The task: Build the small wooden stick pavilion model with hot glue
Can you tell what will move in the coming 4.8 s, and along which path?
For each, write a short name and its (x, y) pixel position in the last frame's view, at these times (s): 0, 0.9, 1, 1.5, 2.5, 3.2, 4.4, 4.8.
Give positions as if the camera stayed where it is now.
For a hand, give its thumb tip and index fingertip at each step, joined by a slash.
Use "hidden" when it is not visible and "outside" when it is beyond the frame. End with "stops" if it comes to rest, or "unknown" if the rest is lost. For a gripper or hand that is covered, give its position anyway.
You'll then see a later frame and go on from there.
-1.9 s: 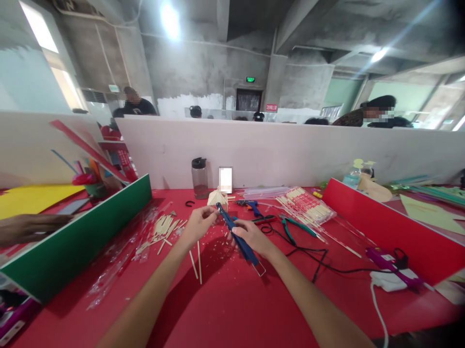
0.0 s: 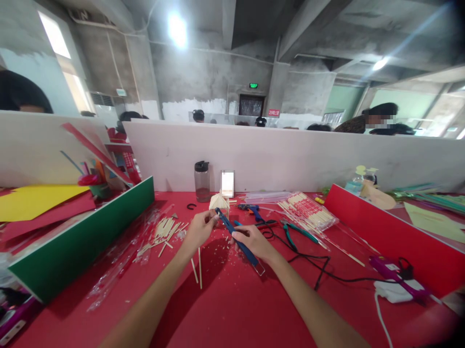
dark blue cutting pliers: (234, 235) (227, 227) (226, 226) (227, 226) (229, 234) (230, 255) stops
short wooden stick piece: (216, 216) (215, 215) (215, 215) (215, 214) (223, 217) (226, 220) (230, 221) (232, 225)
left hand: (219, 215)/(215, 225) (218, 216)/(214, 225) (218, 216)/(214, 225) (219, 215)/(215, 225) (225, 216)/(223, 223) (229, 220)/(228, 227) (232, 221)/(229, 229) (236, 227)/(231, 235)
right hand: (233, 233)/(232, 242) (232, 231)/(229, 239) (232, 231)/(229, 239) (233, 229)/(231, 239) (233, 235)/(236, 241) (226, 239)/(228, 232) (243, 220)/(244, 230) (236, 224)/(235, 226)

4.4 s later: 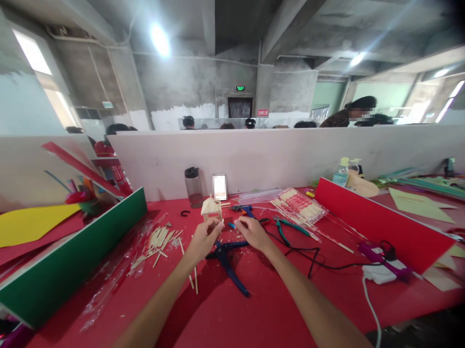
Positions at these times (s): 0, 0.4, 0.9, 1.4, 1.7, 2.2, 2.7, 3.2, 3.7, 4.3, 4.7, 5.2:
short wooden stick piece: (221, 224) (224, 228) (222, 225) (218, 219) stops
light blue marker pen: (232, 226) (232, 226) (232, 226) (232, 226) (232, 226) (232, 226) (232, 226) (232, 226) (232, 226) (232, 226) (236, 227) (230, 203)
left hand: (223, 225)/(221, 232) (227, 230)/(224, 238) (226, 227)/(223, 235) (223, 219)/(221, 227) (224, 216)/(223, 222) (222, 213)/(222, 220) stops
right hand: (235, 221)/(236, 232) (227, 226)/(227, 228) (226, 223)/(226, 228) (232, 214)/(228, 217) (230, 207)/(222, 193) (224, 208)/(215, 197) (224, 208)/(215, 200) (224, 208)/(215, 200) (224, 208)/(215, 200) (229, 213)/(232, 214) (230, 227)/(236, 223) (231, 208)/(230, 209)

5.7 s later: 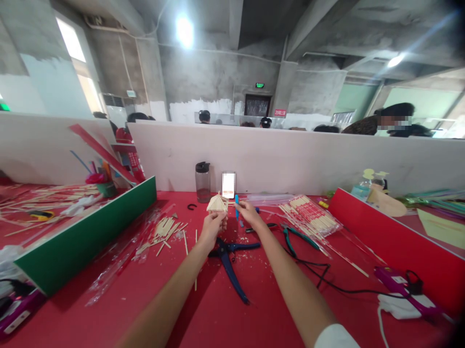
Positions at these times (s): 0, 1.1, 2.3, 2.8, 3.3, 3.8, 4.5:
light blue marker pen: (237, 207) (239, 204) (243, 201) (241, 219) (244, 228) (244, 287) (250, 232)
translucent pen cap: (238, 220) (241, 223) (241, 224) (236, 244) (231, 267) (231, 267) (232, 231)
right hand: (234, 204)/(236, 208) (230, 207)/(228, 208) (233, 202)/(231, 204) (241, 224)/(237, 220) (236, 228)/(237, 225) (240, 326)/(237, 298) (236, 237)/(243, 232)

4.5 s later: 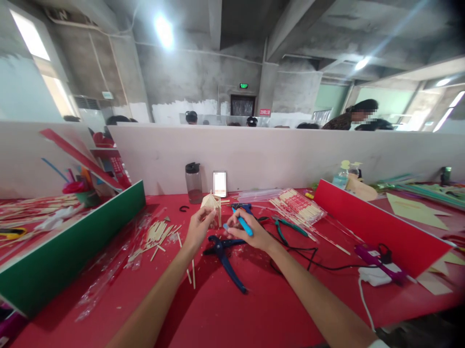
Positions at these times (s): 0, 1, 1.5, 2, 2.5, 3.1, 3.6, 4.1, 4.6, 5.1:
dark blue cutting pliers: (223, 253) (223, 253) (223, 253) (223, 253) (223, 253) (223, 253) (223, 253) (237, 225) stops
short wooden stick piece: (212, 212) (218, 217) (216, 214) (218, 216) (202, 208) (205, 211) (203, 209) (208, 209) (213, 212) (213, 212)
light blue marker pen: (244, 224) (243, 223) (251, 215) (244, 215) (227, 228) (233, 220) stops
translucent pen cap: (227, 227) (228, 223) (225, 220) (229, 220) (214, 237) (235, 232) hidden hidden hidden hidden
left hand: (216, 211)/(215, 215) (226, 218)/(225, 221) (224, 215)/(222, 219) (226, 217)/(224, 219) (207, 208)/(208, 213) (212, 210)/(211, 216) (209, 210)/(207, 215) (211, 209)/(209, 215) (217, 216)/(215, 221) (218, 215)/(215, 222)
right hand: (231, 231)/(237, 226) (228, 223)/(235, 220) (240, 214)/(240, 218) (237, 215)/(235, 217) (221, 232)/(219, 232) (229, 218)/(231, 217) (218, 276)/(227, 244) (236, 230)/(236, 226) (235, 232)/(235, 229) (235, 231)/(235, 230)

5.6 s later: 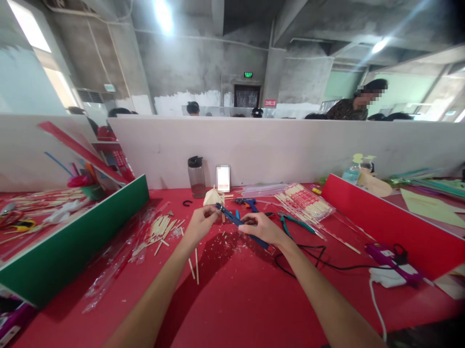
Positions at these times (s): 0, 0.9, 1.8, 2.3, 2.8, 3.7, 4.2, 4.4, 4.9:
dark blue cutting pliers: (239, 224) (242, 224) (234, 229) (235, 230) (234, 235) (230, 242) stops
left hand: (222, 211)/(218, 218) (222, 219)/(223, 207) (219, 227)/(223, 227) (217, 225)/(220, 225) (218, 229)/(221, 230) (219, 227)/(217, 230) (220, 224)/(219, 226) (220, 224)/(220, 226) (219, 219)/(219, 223)
right hand: (240, 228)/(239, 227) (245, 229)/(242, 228) (237, 227)/(244, 234) (238, 225)/(244, 234) (237, 230)/(246, 236) (232, 239)/(243, 237) (233, 236)/(237, 234) (239, 232)/(239, 228) (243, 229)/(242, 224)

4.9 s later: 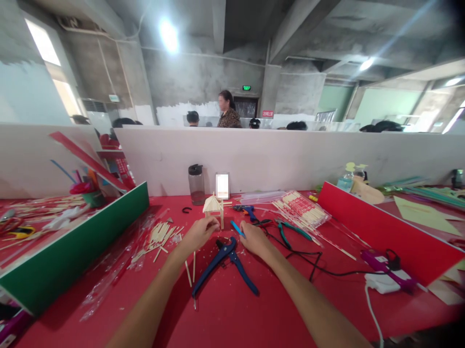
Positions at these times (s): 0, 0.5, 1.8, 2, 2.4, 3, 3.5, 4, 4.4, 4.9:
light blue marker pen: (238, 229) (242, 212) (235, 220) (236, 220) (233, 225) (236, 233) (240, 240) stops
blue hot glue gun: (248, 209) (248, 209) (248, 209) (248, 209) (248, 209) (248, 209) (247, 209) (250, 195) (247, 203) (248, 209)
left hand: (218, 226)/(218, 230) (219, 224)/(218, 229) (207, 214)/(208, 218) (207, 215)/(208, 220) (209, 216)/(210, 217) stops
right hand: (242, 236)/(241, 231) (245, 217)/(244, 225) (238, 224)/(237, 226) (240, 226)/(238, 226) (234, 228)/(234, 231) (234, 233)/(237, 231) (245, 213)/(253, 213) (253, 201)/(250, 204) (248, 221)/(247, 216) (245, 217)/(245, 223)

